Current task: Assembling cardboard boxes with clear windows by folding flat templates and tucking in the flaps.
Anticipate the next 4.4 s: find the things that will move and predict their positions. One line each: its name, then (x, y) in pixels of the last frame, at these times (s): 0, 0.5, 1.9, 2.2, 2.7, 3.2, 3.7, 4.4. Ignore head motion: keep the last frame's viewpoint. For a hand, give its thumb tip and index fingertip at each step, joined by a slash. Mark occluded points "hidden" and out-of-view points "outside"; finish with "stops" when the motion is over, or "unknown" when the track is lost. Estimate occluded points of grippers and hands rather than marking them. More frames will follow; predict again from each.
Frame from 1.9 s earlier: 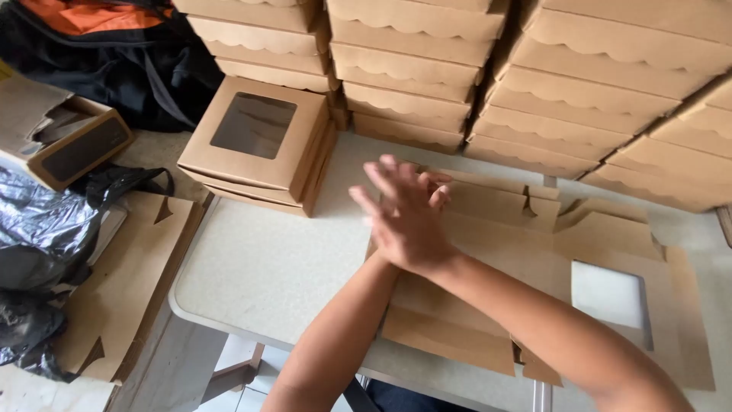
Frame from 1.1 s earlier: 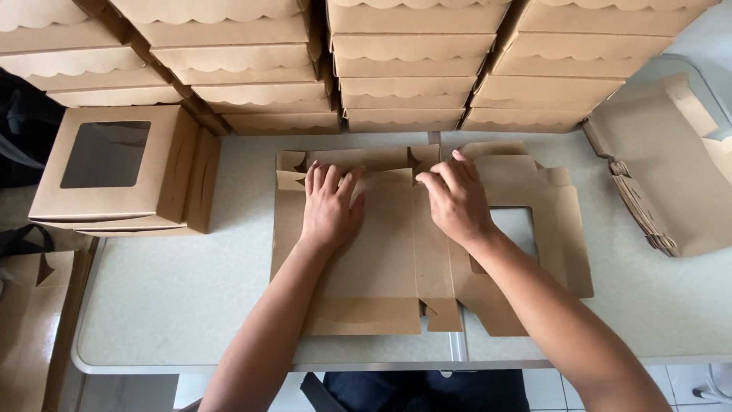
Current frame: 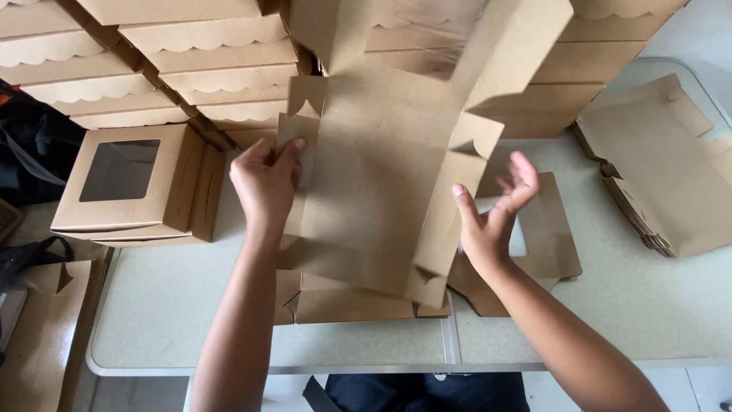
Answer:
brown cardboard box template with clear window: (395, 120) (380, 163) (384, 182) (383, 183) (392, 182) (390, 190) (387, 194) (379, 200)
left hand: (298, 144)/(296, 158) (314, 186)/(307, 211) (360, 204)/(324, 170) (352, 201)/(305, 167) (334, 200)/(333, 171) (354, 211)/(315, 162) (335, 193)/(330, 173) (339, 204)/(328, 162)
right hand: (459, 185)/(520, 158) (460, 189)/(474, 143) (420, 202)/(449, 160) (423, 201)/(459, 160) (456, 179)/(460, 162) (440, 202)/(445, 142) (448, 190)/(438, 166) (444, 203)/(435, 191)

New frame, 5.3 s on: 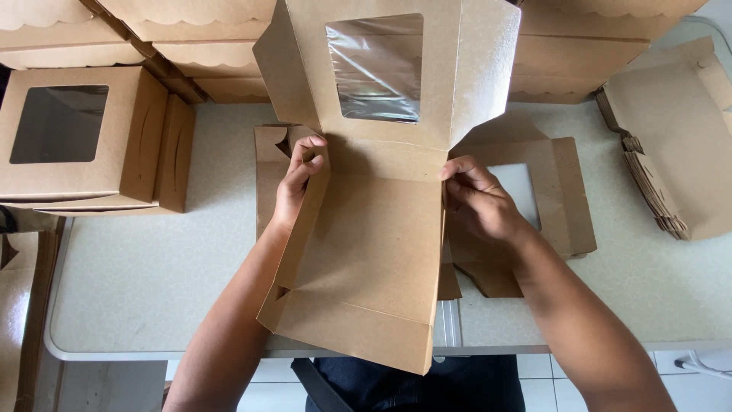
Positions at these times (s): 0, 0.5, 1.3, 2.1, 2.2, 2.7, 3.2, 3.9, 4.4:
brown cardboard box template with clear window: (380, 181) (378, 180) (424, 179) (414, 182) (412, 182) (401, 179) stops
left hand: (318, 161)/(319, 145) (314, 161)/(319, 145) (358, 198)/(363, 147) (350, 184)/(360, 187) (353, 185)/(359, 186) (328, 182)/(348, 152) (326, 190)/(350, 142) (319, 182)/(339, 168) (312, 177)/(328, 171)
right hand: (453, 185)/(444, 175) (450, 188)/(441, 182) (488, 151)/(480, 149) (478, 162)/(471, 161) (479, 163)/(471, 163) (482, 164)/(474, 157) (497, 171)/(476, 158) (503, 171)/(492, 161) (490, 177)/(480, 167)

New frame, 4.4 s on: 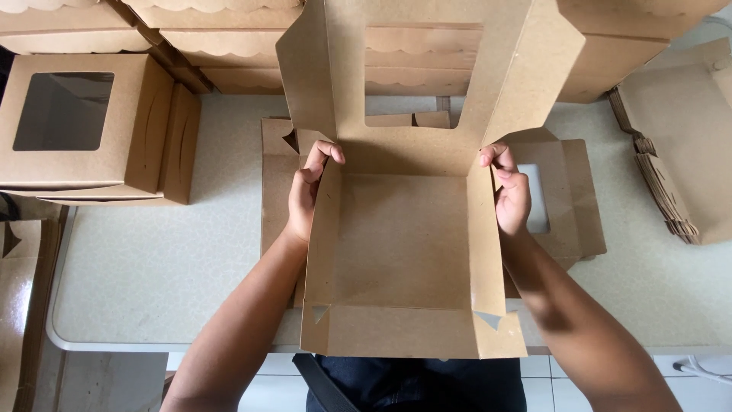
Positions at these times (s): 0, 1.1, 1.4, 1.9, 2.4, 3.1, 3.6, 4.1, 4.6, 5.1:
brown cardboard box template with clear window: (409, 176) (399, 171) (401, 170) (406, 169) (402, 170) (403, 170) (391, 161) (390, 158) (387, 153) (393, 155)
left hand: (320, 172)/(336, 167) (320, 171)/(336, 150) (319, 174)/(331, 156) (330, 181)/(342, 159) (323, 167)/(339, 165) (333, 170)/(346, 142) (318, 165)/(326, 132) (316, 168)/(324, 139) (311, 161)/(320, 130) (323, 166)/(333, 140)
right hand: (501, 176)/(490, 166) (493, 170)/(478, 148) (493, 177)/(482, 153) (497, 178)/(488, 152) (496, 169)/(480, 157) (495, 177)/(480, 160) (481, 179)/(482, 144) (478, 180)/(477, 150) (482, 171)/(480, 133) (456, 166)/(462, 165)

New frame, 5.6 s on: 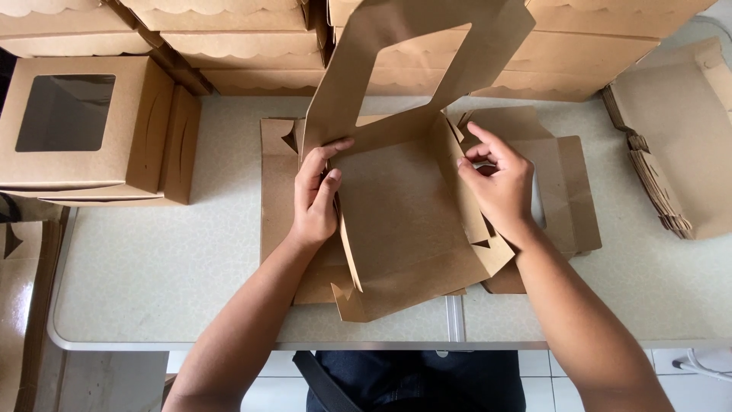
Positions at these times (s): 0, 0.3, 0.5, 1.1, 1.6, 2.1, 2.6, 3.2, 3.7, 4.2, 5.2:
brown cardboard box template with clear window: (398, 156) (402, 156) (402, 158) (386, 153) (347, 135) (347, 136) (352, 137) (363, 141) (349, 128) (358, 127) (340, 120)
left hand: (336, 169)/(349, 143) (339, 169)/(353, 144) (337, 168)/(350, 142) (316, 160)/(326, 136) (275, 155)/(273, 130) (278, 164)/(276, 141) (291, 165)/(295, 145) (294, 171)/(293, 143) (295, 158)/(284, 133) (310, 164)/(300, 137) (287, 156)/(285, 141)
right hand: (465, 163)/(471, 127) (465, 162)/(462, 133) (461, 159)/(461, 142) (482, 145)/(469, 122) (529, 162)/(477, 129) (480, 142)/(460, 174) (474, 146)/(466, 163) (468, 144)/(464, 149) (373, 255)/(387, 241) (390, 226)/(402, 230) (419, 220)/(430, 187)

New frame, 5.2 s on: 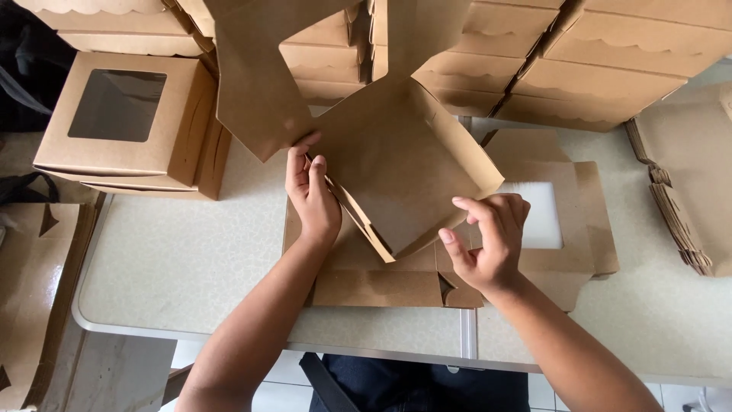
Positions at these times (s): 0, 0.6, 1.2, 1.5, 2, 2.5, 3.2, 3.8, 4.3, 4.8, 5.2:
brown cardboard box template with clear window: (372, 132) (386, 136) (399, 143) (403, 148) (405, 150) (407, 153) (417, 161) (423, 169) (431, 166) (437, 214) (457, 207)
left hand: (318, 162)/(318, 147) (323, 159)/(328, 135) (336, 161)/(343, 138) (337, 162)/(346, 140) (337, 162)/(348, 138) (342, 164)/(353, 144) (348, 161)/(333, 157) (355, 168)/(341, 153) (361, 170)/(349, 148) (365, 176)/(361, 154) (370, 171)/(365, 145)
right hand: (443, 232)/(455, 201) (523, 172)/(516, 167) (491, 178)/(478, 190) (489, 177)/(472, 188) (487, 176)/(472, 183) (492, 177)/(479, 181) (501, 168)/(485, 169) (530, 166)/(551, 133) (545, 167)/(555, 145) (552, 184)/(573, 179) (567, 168)/(575, 164)

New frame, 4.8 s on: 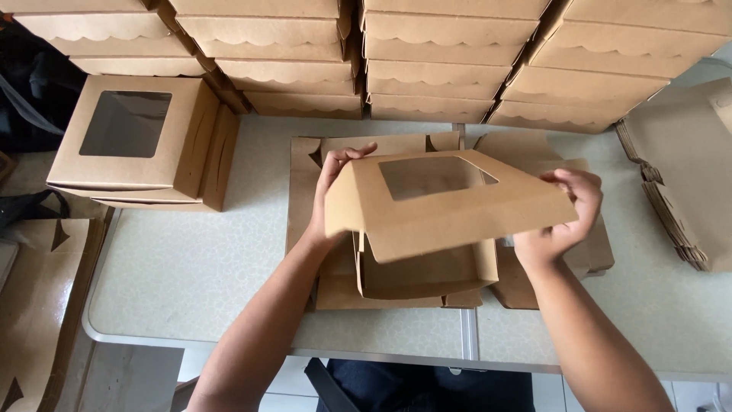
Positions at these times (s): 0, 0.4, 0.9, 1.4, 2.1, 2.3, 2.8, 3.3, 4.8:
brown cardboard box template with clear window: (432, 217) (452, 210) (456, 200) (463, 213) (465, 214) (460, 211) (448, 191) (413, 155) (420, 171)
left hand: (361, 183)/(357, 162) (367, 178)/(361, 153) (387, 219)/(355, 137) (399, 300)/(408, 185) (393, 286)/(396, 181) (390, 280)/(382, 178) (372, 244)/(360, 140) (317, 167)/(339, 144) (342, 167)/(374, 160)
right hand: (542, 184)/(561, 178) (557, 169)/(564, 164) (540, 168)/(578, 153) (540, 165)/(559, 145) (532, 170)/(534, 143) (532, 169)/(527, 141) (560, 159)/(513, 139) (477, 192)/(484, 129) (478, 243)/(497, 217)

